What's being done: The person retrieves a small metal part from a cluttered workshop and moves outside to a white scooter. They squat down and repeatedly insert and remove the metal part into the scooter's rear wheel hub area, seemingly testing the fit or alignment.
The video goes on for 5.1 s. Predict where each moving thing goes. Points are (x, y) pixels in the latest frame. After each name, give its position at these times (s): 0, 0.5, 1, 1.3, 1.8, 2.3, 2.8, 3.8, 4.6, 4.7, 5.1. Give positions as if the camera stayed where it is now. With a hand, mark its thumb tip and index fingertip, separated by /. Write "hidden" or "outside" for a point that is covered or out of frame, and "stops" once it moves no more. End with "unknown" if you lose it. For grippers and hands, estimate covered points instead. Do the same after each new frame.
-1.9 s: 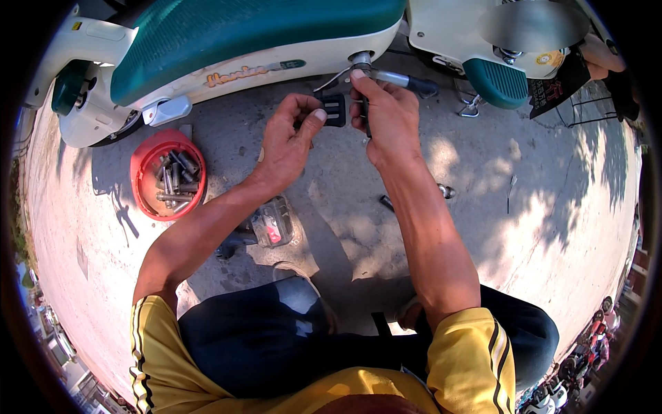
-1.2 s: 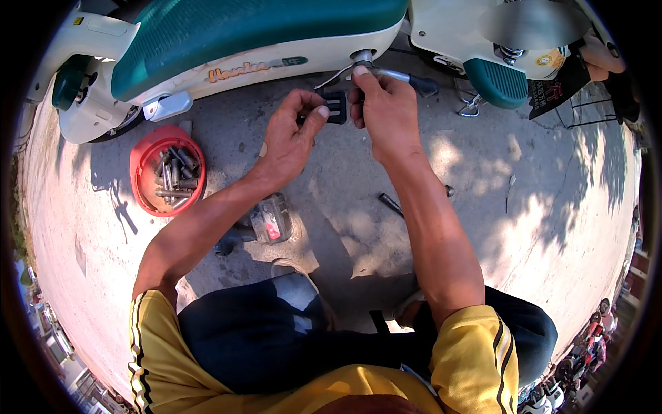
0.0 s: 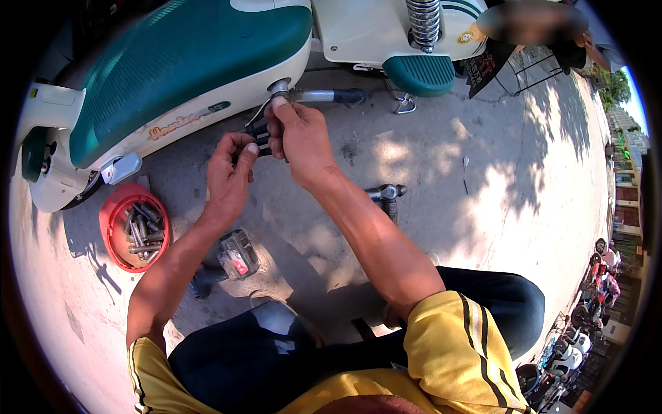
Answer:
metal socket wrench extension: (280, 116) (290, 138) (290, 132) (283, 134) (281, 129) (327, 170) (355, 233) (357, 266) (359, 254) (361, 235) (512, 22)
left hand: (253, 145)/(253, 144) (254, 144)/(254, 143) (275, 143)/(283, 152) (275, 142)/(278, 152) (285, 151)/(293, 158) (318, 196)/(327, 203) (343, 256)/(357, 246) (345, 272)/(359, 262) (345, 268)/(350, 254) (353, 255)/(357, 236) (517, 70)/(503, 30)
right hand: (278, 100)/(270, 121) (276, 102)/(278, 118) (278, 101)/(279, 119) (277, 101)/(275, 117) (278, 99)/(272, 120) (402, 140)/(409, 111) (433, 101)/(443, 69) (414, 93)/(421, 60) (422, 101)/(421, 70) (419, 100)/(423, 75) (480, 110)/(423, 115)

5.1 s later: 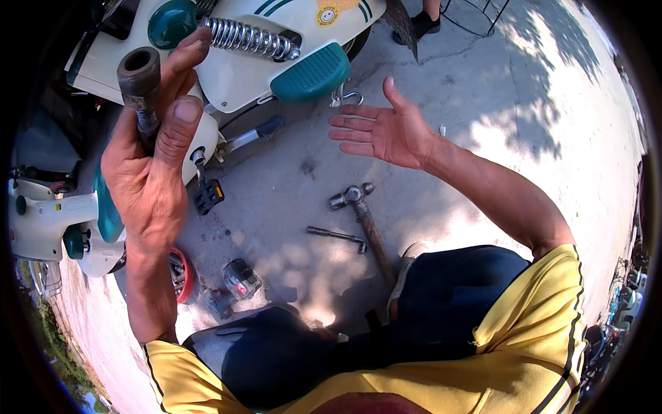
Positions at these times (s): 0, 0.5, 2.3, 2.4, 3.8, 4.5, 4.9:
metal socket wrench extension: (143, 95) (56, 127) (281, 176) (276, 179) (194, 273) (327, 166) (217, 65)
left hand: (186, 106)/(195, 57) (107, 112)/(114, 23) (293, 177)/(304, 177) (286, 183)/(298, 185) (197, 281)/(200, 289) (330, 152)/(348, 143) (207, 39)/(279, 7)
right hand: (391, 77)/(343, 110) (409, 113)/(333, 126) (330, 169)/(329, 134) (328, 178)/(325, 139) (318, 218)/(316, 175) (334, 201)/(330, 135) (361, 80)/(358, 15)

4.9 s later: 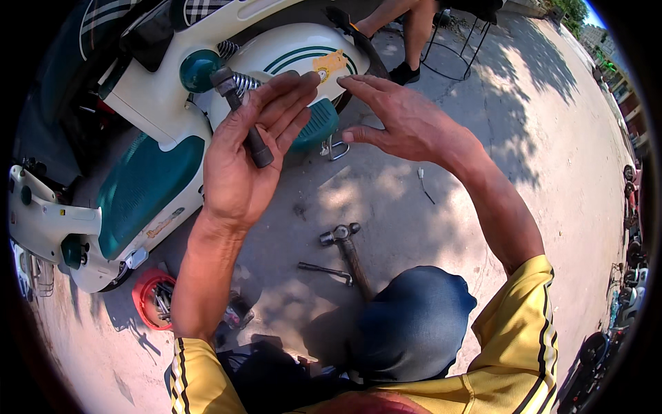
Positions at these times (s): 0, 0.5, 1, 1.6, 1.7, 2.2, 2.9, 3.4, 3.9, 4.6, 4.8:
metal socket wrench extension: (243, 117) (317, 182) (276, 194) (243, 264) (240, 266) (246, 268) (249, 269) (247, 270) (233, 239) (227, 208) (226, 206)
left hand: (238, 96)/(289, 76) (320, 162)/(334, 158) (311, 210)/(310, 208) (259, 277)/(263, 275) (257, 279)/(261, 277) (262, 281)/(266, 282) (266, 281)/(269, 282) (264, 282)/(269, 283) (248, 257)/(261, 258) (229, 214)/(235, 207) (222, 214)/(226, 210)
right hand: (348, 134)/(347, 79) (349, 172)/(359, 140) (322, 224)/(353, 205) (255, 296)/(270, 278) (252, 298)/(268, 280) (257, 301)/(275, 281) (259, 300)/(276, 281) (258, 300)/(274, 282) (235, 266)/(258, 258) (224, 205)/(226, 207) (225, 205)/(225, 206)

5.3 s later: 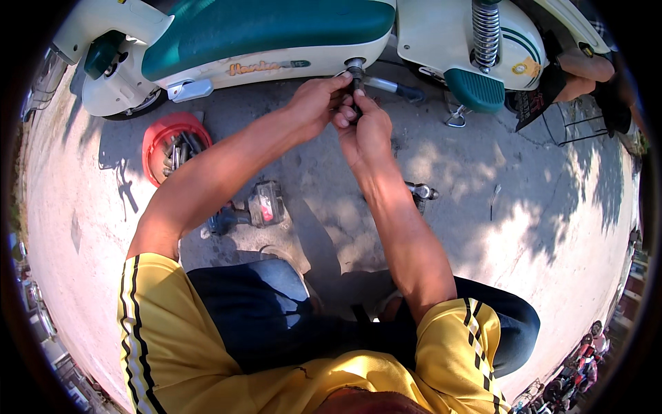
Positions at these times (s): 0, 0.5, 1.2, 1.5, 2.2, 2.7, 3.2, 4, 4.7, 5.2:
right hand: (359, 91)/(353, 92) (358, 92)/(347, 95) (353, 89)/(344, 102) (349, 89)/(341, 104) (357, 89)/(348, 93) (352, 91)/(343, 103) (361, 92)/(353, 99) (354, 87)/(344, 103) (352, 88)/(343, 99) (357, 86)/(348, 91)

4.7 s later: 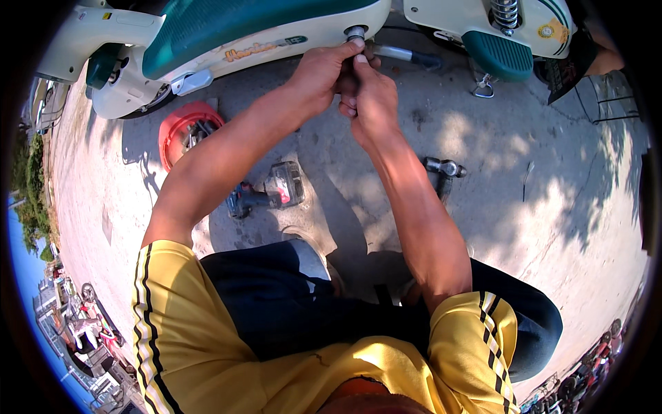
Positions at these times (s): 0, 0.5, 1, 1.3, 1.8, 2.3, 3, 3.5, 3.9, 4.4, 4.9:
metal socket wrench extension: (355, 68) (358, 60) (358, 69) (359, 65) (357, 63) (356, 58) (359, 68) (358, 65) (363, 70) (372, 69) (372, 70)
black pedal with metal crank arm: hidden hidden hidden hidden hidden hidden hidden hidden (323, 82) (335, 81) (341, 84)
left hand: (360, 41)/(369, 57) (357, 36)/(376, 63) (365, 41)/(369, 61) (358, 40)/(374, 58) (357, 43)/(371, 57) (355, 44)/(372, 58) (359, 38)/(377, 60) (358, 38)/(369, 57) (323, 63)/(331, 71) (317, 72)/(313, 72) (331, 71)/(329, 78)
right hand: (360, 58)/(351, 71) (366, 55)/(356, 61) (360, 57)/(353, 67) (365, 55)/(355, 63) (361, 53)/(349, 69) (359, 54)/(348, 68) (364, 53)/(355, 60) (365, 49)/(352, 61) (370, 45)/(351, 51) (378, 42)/(356, 51) (379, 42)/(359, 51)

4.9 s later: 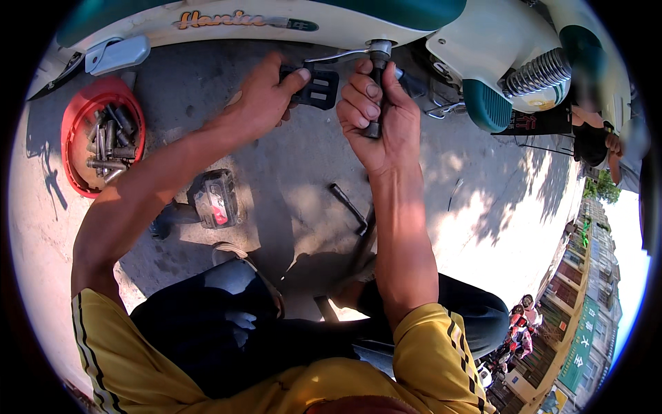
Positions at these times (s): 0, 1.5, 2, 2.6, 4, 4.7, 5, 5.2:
metal socket wrench extension: (375, 93) (365, 85) (366, 86) (359, 79) (367, 82) stops
black pedal with metal crank arm: (310, 87) (294, 76) (294, 77) (291, 77) (296, 79) (294, 79) stops
left hand: (306, 69)/(293, 73) (293, 60)/(277, 65) (293, 61)/(278, 69) (291, 60)/(277, 70) (297, 62)/(282, 68) (295, 61)/(283, 70) stops
right hand: (394, 63)/(370, 66) (381, 54)/(361, 57) (387, 57)/(361, 54) (363, 65)/(337, 74) (373, 50)/(353, 77) (393, 59)/(359, 57) (382, 56)/(358, 67) (383, 54)/(359, 68)

